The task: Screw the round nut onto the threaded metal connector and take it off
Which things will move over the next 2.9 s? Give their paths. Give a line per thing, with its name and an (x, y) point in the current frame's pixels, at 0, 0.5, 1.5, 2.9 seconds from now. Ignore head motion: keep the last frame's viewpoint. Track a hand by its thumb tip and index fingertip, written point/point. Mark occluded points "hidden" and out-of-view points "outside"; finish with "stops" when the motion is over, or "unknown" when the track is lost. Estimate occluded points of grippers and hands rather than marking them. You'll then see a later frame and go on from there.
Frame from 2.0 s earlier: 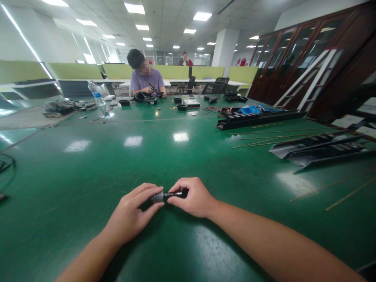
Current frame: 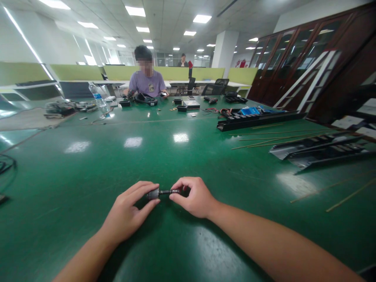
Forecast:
left hand: (156, 201)/(160, 188) (156, 200)/(158, 186) (154, 199)/(156, 186) (151, 197)/(152, 185)

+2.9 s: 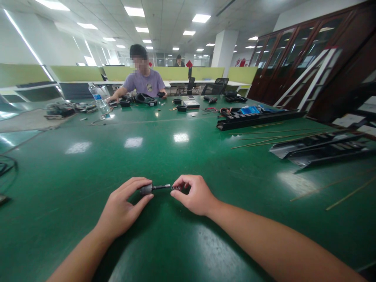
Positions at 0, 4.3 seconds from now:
right hand: (172, 193)/(172, 191) (170, 204)/(170, 196)

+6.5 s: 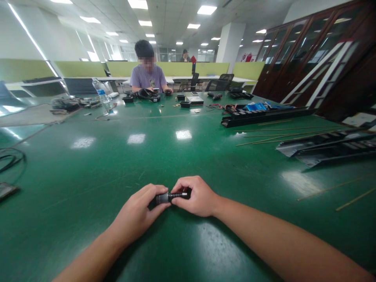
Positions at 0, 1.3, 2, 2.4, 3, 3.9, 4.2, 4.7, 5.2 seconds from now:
metal connector with threaded shaft: (163, 198) (161, 197) (159, 195) (158, 194) (157, 193) (155, 191) (154, 191) stops
small coiled metal nut: (176, 195) (176, 194) (177, 193) (177, 191) (178, 189) (179, 189) stops
left hand: (167, 205)/(167, 194) (166, 204)/(165, 192) (165, 202)/(164, 191) (164, 202)/(163, 190) (161, 200)/(161, 188) (160, 198)/(159, 186) stops
right hand: (175, 201)/(173, 198) (173, 202)/(176, 197) (174, 199)/(176, 195) (175, 197)/(177, 195) (175, 195)/(177, 193) (175, 194)/(177, 192) (176, 194)/(177, 191) stops

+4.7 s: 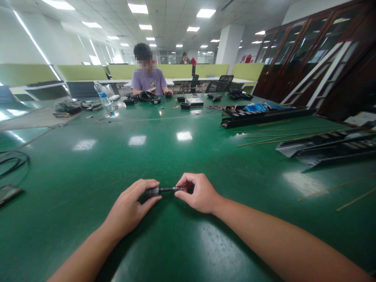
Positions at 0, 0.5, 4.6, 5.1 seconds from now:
right hand: (176, 194)/(177, 191) (177, 193)/(178, 190) (177, 193)/(169, 185) (176, 194)/(169, 186)

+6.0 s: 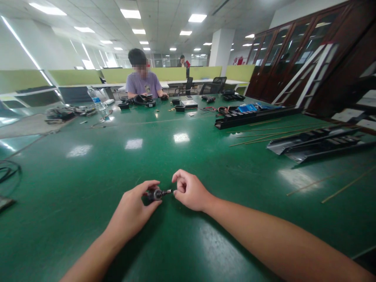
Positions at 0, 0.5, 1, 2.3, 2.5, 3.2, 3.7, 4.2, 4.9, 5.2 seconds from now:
metal connector with threaded shaft: (156, 194) (153, 196) (158, 200) (160, 202) (160, 203) (159, 203) (158, 203) (157, 201) (155, 200) (154, 199)
small coiled metal nut: (164, 193) (163, 192) (169, 196) (172, 199) (172, 199) (172, 200) (171, 199) (172, 198) (172, 196) (172, 195)
left hand: (158, 198)/(160, 185) (158, 199)/(159, 190) (162, 205)/(162, 194) (164, 207)/(165, 196) (163, 208)/(165, 197) (162, 207)/(164, 196) (162, 207)/(164, 197) (161, 206)/(163, 195) (159, 205)/(160, 194) (158, 205)/(159, 193)
right hand: (178, 194)/(174, 185) (176, 201)/(168, 187) (172, 205)/(168, 193) (170, 204)/(168, 200) (170, 205)/(168, 202) (170, 204)/(169, 201) (171, 204)/(169, 201) (170, 204)/(170, 200) (170, 201)/(169, 199) (170, 200)/(170, 198)

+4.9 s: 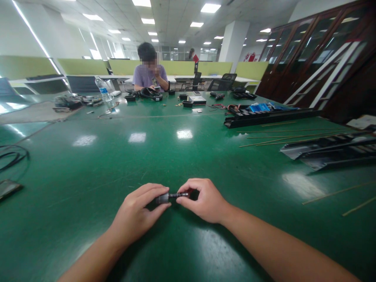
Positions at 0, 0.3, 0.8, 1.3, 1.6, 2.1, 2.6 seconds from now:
metal connector with threaded shaft: (163, 198) (163, 197) (161, 197) (161, 195) (159, 194) stops
small coiled metal nut: (181, 195) (182, 194) (182, 193) (184, 192) (184, 191) stops
left hand: (167, 203)/(169, 192) (167, 203)/(168, 191) (166, 202)/(167, 190) (164, 201)/(166, 189) (164, 200)/(165, 188) stops

